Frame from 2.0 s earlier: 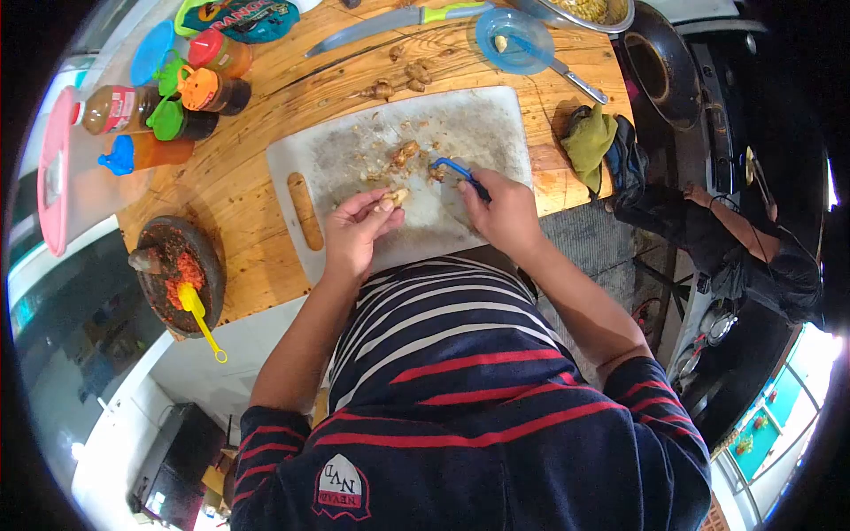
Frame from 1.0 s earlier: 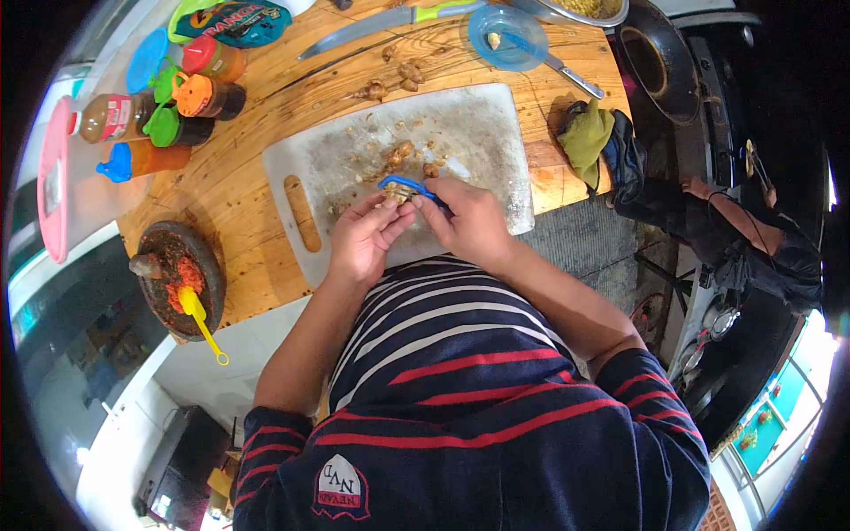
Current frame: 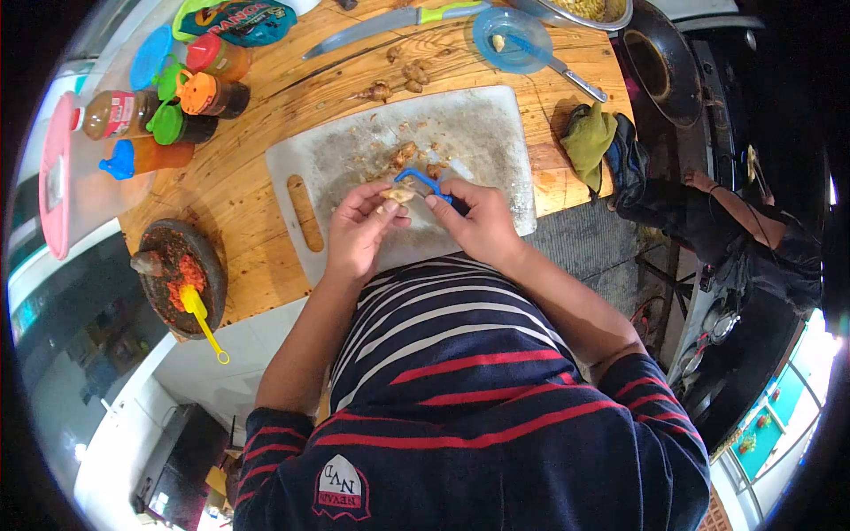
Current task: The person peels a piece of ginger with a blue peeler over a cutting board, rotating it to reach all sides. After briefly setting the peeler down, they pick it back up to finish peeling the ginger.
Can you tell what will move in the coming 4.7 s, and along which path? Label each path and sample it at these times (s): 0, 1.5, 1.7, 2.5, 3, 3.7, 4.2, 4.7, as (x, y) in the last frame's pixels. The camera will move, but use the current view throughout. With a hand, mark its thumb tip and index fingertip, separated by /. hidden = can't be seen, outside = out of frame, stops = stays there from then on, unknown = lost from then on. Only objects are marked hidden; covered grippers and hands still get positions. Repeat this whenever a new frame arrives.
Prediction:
blue peeler: (430, 183) (422, 201) (419, 202) (429, 183) (421, 195) (421, 190) (421, 199) (444, 171)
pale peeled ginger piece: (398, 195) (400, 209) (398, 212) (406, 200) (401, 209) (404, 204) (401, 213) (403, 204)
left hand: (389, 201)/(391, 177) (387, 201)/(396, 182) (387, 204)/(399, 186) (398, 207)/(400, 176) (399, 208)/(408, 182) stops
right hand: (431, 198)/(438, 197) (430, 211)/(435, 202) (425, 214)/(430, 201) (431, 197)/(436, 194) (430, 209)/(431, 195) (425, 202)/(430, 194) (429, 209)/(434, 198) (451, 178)/(455, 175)

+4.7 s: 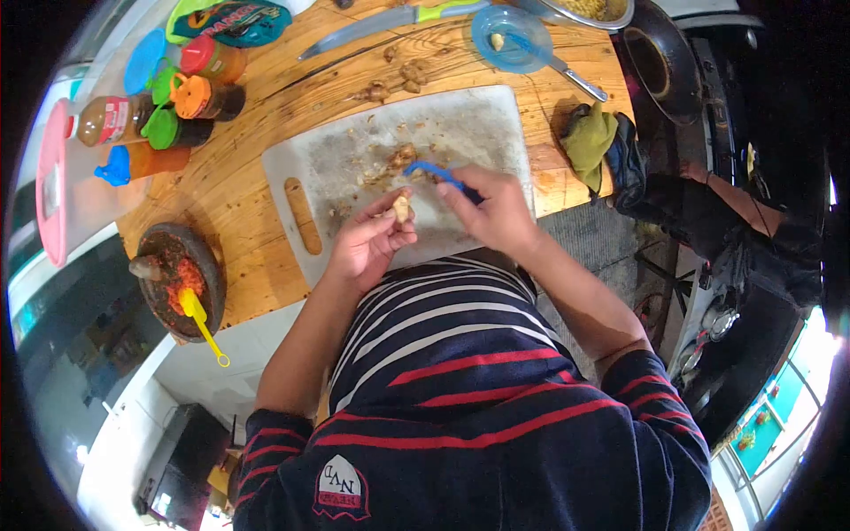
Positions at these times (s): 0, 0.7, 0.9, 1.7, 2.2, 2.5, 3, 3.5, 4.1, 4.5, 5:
blue peeler: (442, 174) (434, 169) (442, 173) (421, 198) (442, 185) (430, 189) (438, 184) (431, 200) (435, 193) (428, 185) (431, 191)
left hand: (386, 209)/(407, 189) (388, 208)/(409, 189) (392, 210)/(407, 183) (406, 213)/(411, 205) (402, 210)/(409, 200) (399, 208)/(413, 203) (404, 214)/(414, 209) (404, 214)/(413, 207) (405, 208)/(413, 201) (401, 204)/(412, 197) (407, 208)/(407, 195)
right hand: (449, 181)/(454, 177) (436, 179)/(444, 167) (441, 188)/(446, 183) (430, 209)/(434, 199) (443, 196)/(452, 192) (433, 201)/(438, 191) (440, 202)/(446, 190) (440, 210)/(445, 199) (437, 203)/(443, 193) (435, 193)/(441, 185) (438, 204)/(443, 191)

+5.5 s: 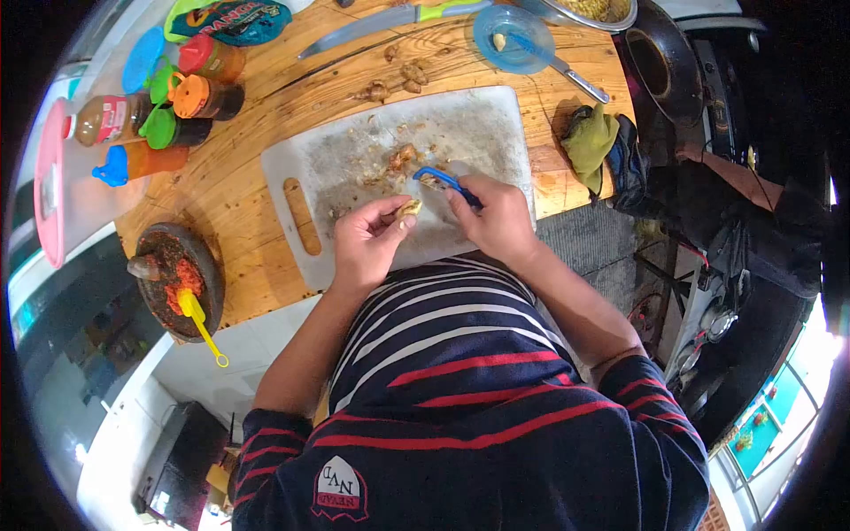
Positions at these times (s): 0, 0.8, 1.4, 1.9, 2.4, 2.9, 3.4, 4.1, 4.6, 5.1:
blue peeler: (448, 181) (445, 187) (445, 190) (435, 199) (439, 190) (425, 193) (435, 182) (430, 177) (416, 174) (419, 195)
left hand: (412, 216)/(409, 201) (412, 219)/(408, 203) (412, 218)/(404, 198) (410, 221)/(402, 208) (408, 216)/(397, 211) (406, 212)/(395, 207) (399, 212)/(389, 203) (405, 203)/(395, 184) (410, 213)/(410, 183) (408, 210)/(400, 182)
right hand: (450, 191)/(457, 186) (448, 203)/(454, 196) (446, 204)/(453, 201) (442, 210)/(448, 208) (438, 200)/(447, 197) (429, 205)/(438, 202) (436, 197)/(447, 199) (431, 195)/(436, 193) (419, 189)/(425, 192) (424, 208)/(431, 205)

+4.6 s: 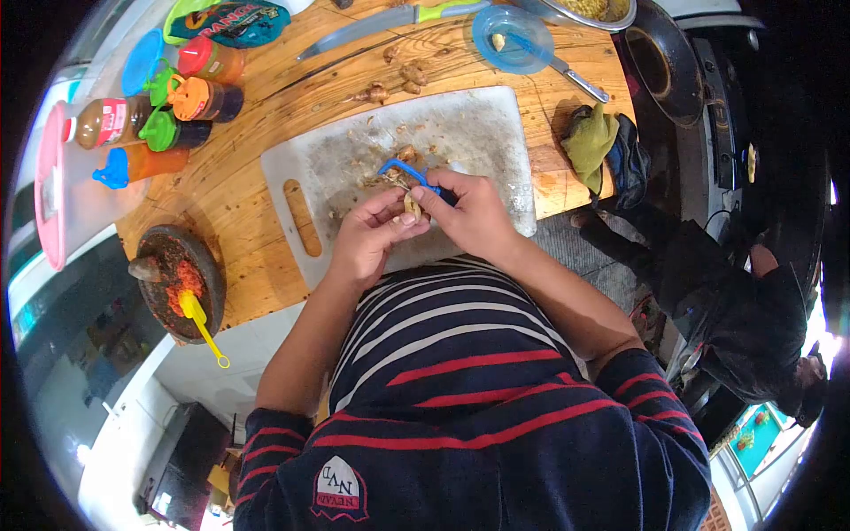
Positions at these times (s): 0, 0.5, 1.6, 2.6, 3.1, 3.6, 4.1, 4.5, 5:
blue peeler: (416, 175) (418, 196) (422, 195) (428, 190) (428, 197) (427, 193) (428, 191) (441, 173) (437, 190)
left hand: (409, 214)/(410, 184) (408, 211)/(400, 184) (402, 205)/(404, 183) (396, 205)/(409, 193) (398, 209)/(414, 202) (392, 210)/(410, 199) (390, 205)/(405, 196) (397, 209)/(416, 196) (409, 215)/(411, 192)
right hand: (418, 191)/(424, 193) (423, 209)/(430, 206) (427, 207)/(436, 202) (433, 203)/(438, 197) (435, 209)/(441, 202) (430, 208)/(437, 199) (434, 202)/(438, 196) (445, 191)/(450, 182) (439, 204)/(441, 198)

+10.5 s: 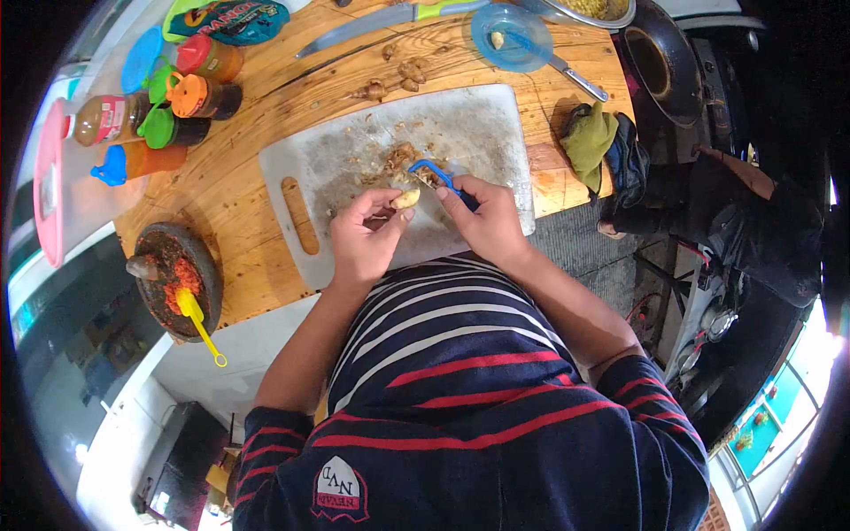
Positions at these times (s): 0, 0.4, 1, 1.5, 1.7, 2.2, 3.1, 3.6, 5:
blue peeler: (444, 177) (436, 185) (435, 184) (442, 178) (436, 188) (452, 185) (451, 188) (474, 142) (474, 144)
pale peeled ginger piece: (405, 199) (405, 200) (407, 203) (398, 202) (389, 201) (450, 132) (524, 47) stops
left hand: (407, 209)/(400, 191) (407, 211)/(400, 192) (407, 208)/(400, 193) (395, 209)/(389, 191) (390, 209)/(383, 189) (406, 181)/(404, 167) (359, 178)/(351, 170) (350, 205)/(346, 197) (404, 164)/(394, 143)
right hand: (442, 191)/(447, 191) (438, 198)/(448, 198) (436, 198)/(444, 194) (442, 191)/(450, 192) (437, 193)/(442, 175) (459, 130)/(460, 124) (479, 195)/(475, 180) (488, 161)/(495, 162) (484, 167)/(494, 169)

